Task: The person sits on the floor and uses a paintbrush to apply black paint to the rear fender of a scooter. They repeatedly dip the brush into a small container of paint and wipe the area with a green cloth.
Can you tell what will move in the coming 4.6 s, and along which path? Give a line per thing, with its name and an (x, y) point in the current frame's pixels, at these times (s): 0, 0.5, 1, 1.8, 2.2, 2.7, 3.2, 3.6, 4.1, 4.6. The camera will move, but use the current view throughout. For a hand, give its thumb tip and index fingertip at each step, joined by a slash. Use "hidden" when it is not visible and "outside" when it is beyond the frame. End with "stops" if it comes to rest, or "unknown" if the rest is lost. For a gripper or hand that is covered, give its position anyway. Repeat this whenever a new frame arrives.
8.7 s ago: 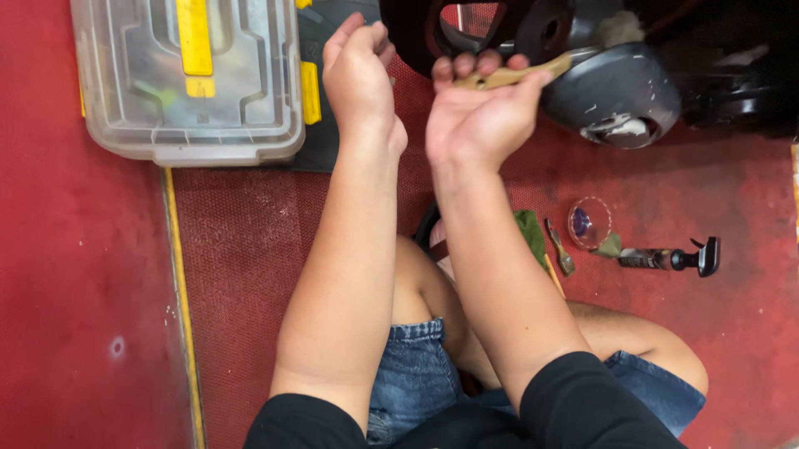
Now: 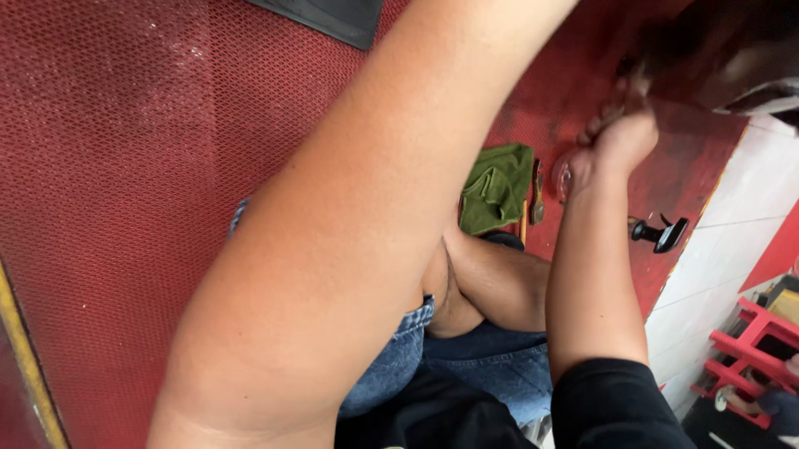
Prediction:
large wooden paintbrush with bushy bristles: (628, 90) (659, 99) outside outside outside outside outside outside outside outside
right hand: (643, 76)/(620, 84) (647, 98)/(645, 88) (615, 10)/(594, 0) (606, 102)/(571, 64) (591, 200)/(578, 179) (599, 203)/(589, 187) (608, 217)/(602, 200) (594, 203)/(588, 191) (578, 200)/(575, 188) (575, 200)/(571, 189)

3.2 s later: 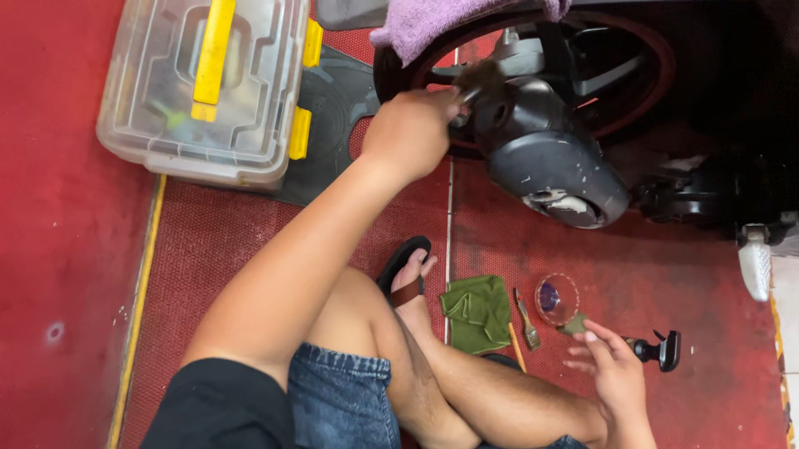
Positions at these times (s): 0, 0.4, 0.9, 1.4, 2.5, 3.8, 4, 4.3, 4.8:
large wooden paintbrush with bushy bristles: (452, 107) (454, 113) (462, 134) (443, 92) (471, 118) (479, 115) (446, 143) (492, 88) (425, 158)
left hand: (444, 118)/(455, 104) (453, 115)/(451, 125) (446, 152)/(462, 119) (429, 111)/(450, 78) (468, 136)/(464, 124) (472, 139)/(476, 125) (440, 153)/(446, 142) (473, 112)/(493, 82) (424, 157)/(429, 151)
right hand: (591, 337)/(585, 323) (585, 329)/(580, 320) (572, 329)/(569, 319) (568, 328)/(565, 320) (560, 327)/(556, 319) (557, 328)/(554, 322) (554, 328)/(552, 320) (551, 328)/(548, 320) (545, 327)/(546, 318)

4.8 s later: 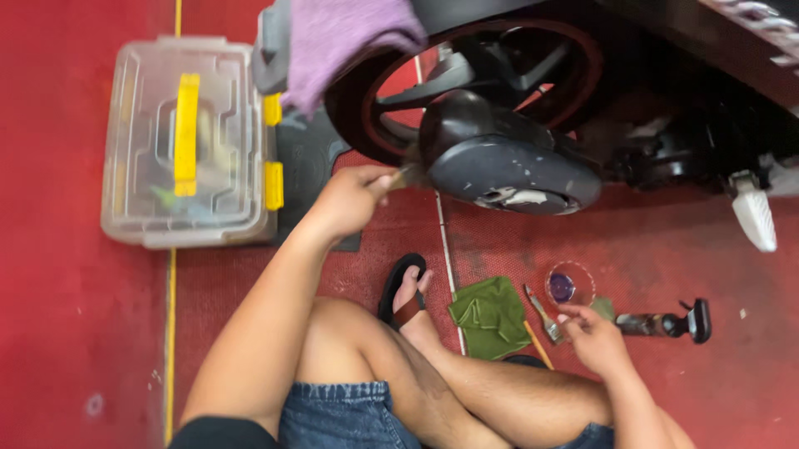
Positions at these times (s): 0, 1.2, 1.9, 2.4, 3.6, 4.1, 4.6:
large wooden paintbrush with bushy bristles: (392, 181) hidden hidden (480, 119) (480, 188) (479, 251) (472, 252)
green cloth: (489, 317) (489, 317) (489, 317) (489, 317) (489, 317) (489, 317) (500, 331)
left hand: (389, 181)/(396, 174) (522, 111)/(511, 113) (500, 124)/(495, 121) (462, 119)/(481, 130) (491, 195)/(505, 177) (489, 254)/(472, 247) (498, 319)/(499, 281)
right hand: (563, 319)/(563, 309) (553, 320)/(551, 305) (566, 333)/(564, 316) (571, 339)/(566, 318) (620, 328)/(619, 311) (607, 323)/(610, 333) (583, 318)/(596, 307)

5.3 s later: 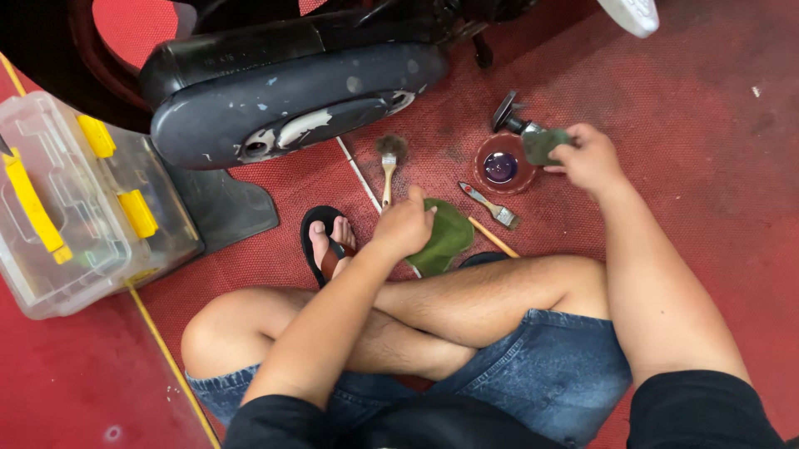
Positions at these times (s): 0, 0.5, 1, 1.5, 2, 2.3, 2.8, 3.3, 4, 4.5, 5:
green cloth: (441, 237) (377, 234) (328, 203) (325, 204) (302, 208) (327, 210) (319, 221) (323, 203) (168, 184) outside (217, 2)
small dark green sponge pad: (546, 146) (501, 171) outside (217, 4) (170, 35) hidden hidden hidden (415, 72) (510, 162) (540, 163)
left hand: (432, 208)/(420, 196) (370, 212)/(353, 203) (356, 204)/(341, 197) (365, 209)/(351, 198) (368, 209)/(355, 200) (366, 214)/(349, 203) (363, 227)/(351, 215) (366, 216)/(352, 189) (188, 157)/(216, 152) (285, 12)/(277, 28) outside
right hand: (547, 146)/(550, 135) (516, 177)/(512, 166) (367, 1)/outside (232, 17)/(231, 9) (191, 40)/(185, 33) (176, 31)/(214, 38) outside outside (428, 63)/(418, 46) (534, 149)/(516, 140) (557, 150)/(545, 139)

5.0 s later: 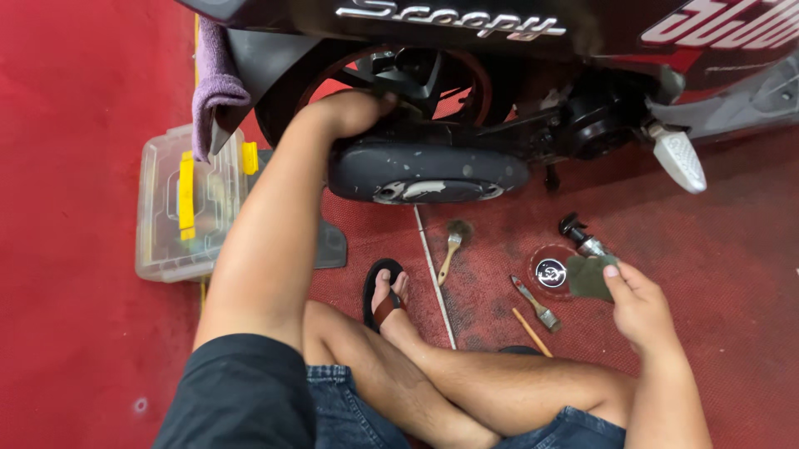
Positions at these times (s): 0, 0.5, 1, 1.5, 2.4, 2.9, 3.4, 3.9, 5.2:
green cloth: (397, 107) (408, 161) (419, 211) (323, 130) (342, 145) (453, 224) (364, 119) (529, 125) hidden
small dark green sponge pad: (591, 277) (566, 267) (573, 266) (575, 266) (564, 267) (565, 265) (556, 268) (568, 268) (576, 274)
left hand: (393, 98)/(388, 102) (389, 163)/(415, 147) (379, 185)/(415, 164) (298, 148)/(330, 128) (300, 171)/(329, 154) (404, 207)/(436, 200) (384, 122)/(372, 131) (537, 129)/(519, 91) (534, 80)/(515, 79)
right hand: (608, 269)/(598, 259) (583, 259)/(582, 255) (587, 254)/(584, 253) (589, 257)/(587, 253) (576, 258)/(575, 250) (580, 256)/(578, 251) (567, 262)/(565, 254) (581, 265)/(576, 257) (589, 272)/(583, 259)

